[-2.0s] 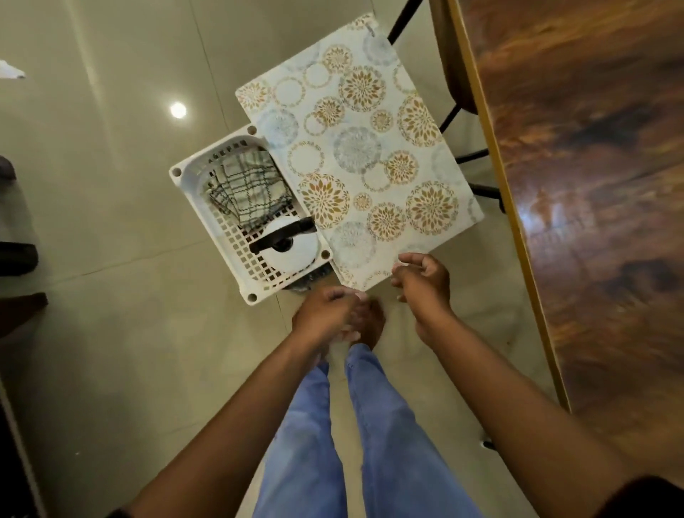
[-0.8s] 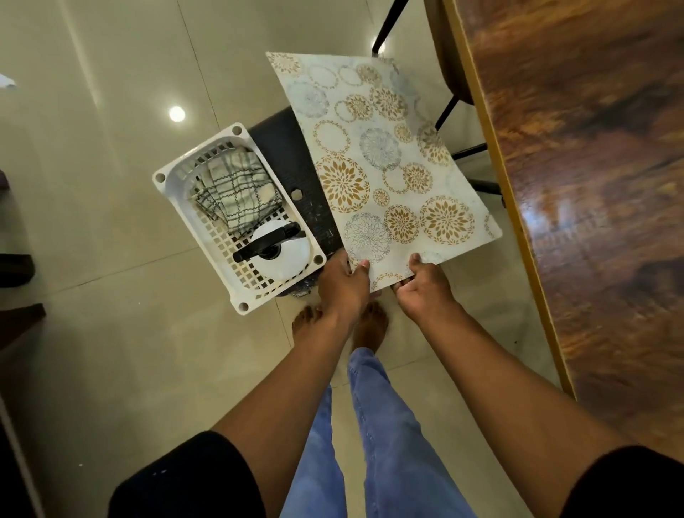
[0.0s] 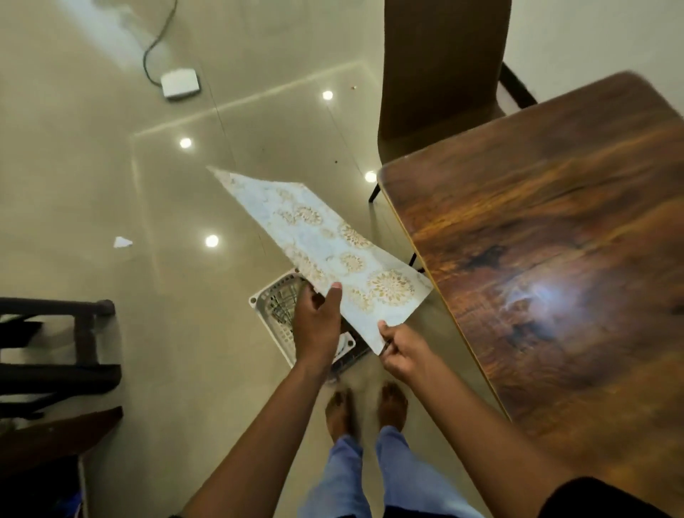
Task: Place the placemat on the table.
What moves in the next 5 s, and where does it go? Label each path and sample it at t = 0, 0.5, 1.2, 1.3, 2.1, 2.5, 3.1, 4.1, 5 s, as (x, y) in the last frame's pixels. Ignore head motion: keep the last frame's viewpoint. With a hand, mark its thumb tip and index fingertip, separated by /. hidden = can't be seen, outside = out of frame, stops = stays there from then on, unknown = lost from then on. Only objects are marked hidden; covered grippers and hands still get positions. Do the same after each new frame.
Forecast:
white placemat with gold and grey floral circles: (331, 248) (241, 220) (424, 252) (458, 264) outside outside outside outside outside
left hand: (339, 280)/(335, 280) (246, 294)/(231, 266) (350, 299)/(361, 271) (372, 306)/(392, 283) outside/(683, 404) outside outside outside outside
right hand: (376, 328)/(372, 319) (334, 290)/(336, 282) (532, 310)/(547, 300) (565, 334)/(578, 323) outside outside outside outside outside

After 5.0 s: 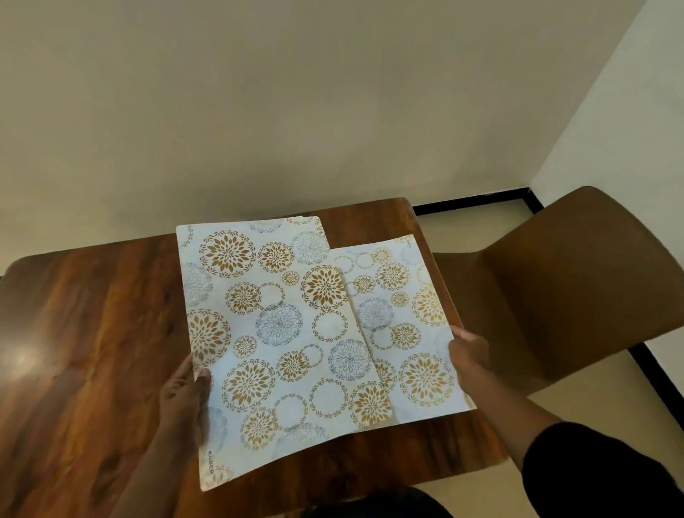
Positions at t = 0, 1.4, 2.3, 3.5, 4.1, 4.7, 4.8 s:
white placemat with gold and grey floral circles: (282, 340) (298, 339) stops
left hand: (206, 376)/(204, 352) (228, 373)/(228, 351) (225, 378)/(223, 356) (231, 372)/(233, 351) (229, 374)/(227, 353) stops
right hand: (446, 337)/(447, 328) (455, 343)/(460, 334) (406, 390)/(412, 362) (392, 440)/(400, 374) (390, 436)/(403, 387) (388, 408)/(401, 379) (390, 379)/(398, 362)

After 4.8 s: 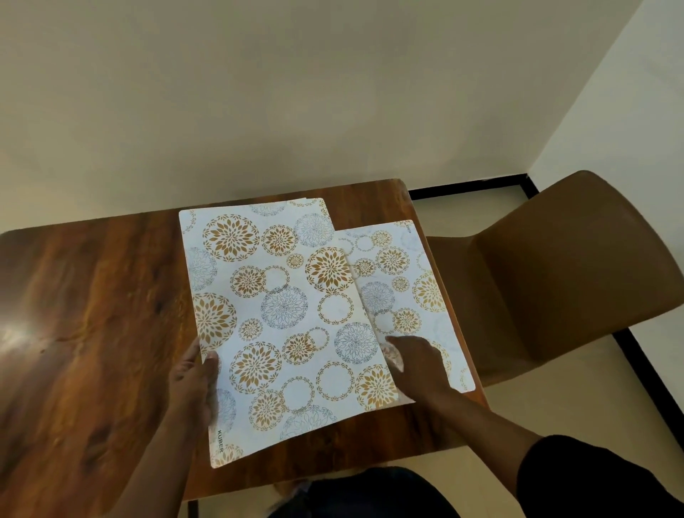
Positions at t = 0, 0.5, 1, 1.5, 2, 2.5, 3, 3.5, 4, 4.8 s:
white placemat with gold and grey floral circles: (286, 320) (252, 323) (153, 341) (18, 356) outside outside outside outside stops
left hand: (217, 357)/(214, 335) (182, 367)/(183, 344) (68, 381)/(76, 366) outside outside outside (20, 460)/outside (25, 454)/outside (35, 447)/outside (36, 445)/outside
right hand: (378, 359)/(386, 343) (324, 304)/(316, 300) (236, 324)/(228, 308) (124, 342)/(107, 331) (58, 357)/(49, 348) (53, 365)/(66, 352) (70, 370)/(49, 325) (68, 369)/(47, 324) (64, 371)/(38, 321) (62, 371)/(34, 321)

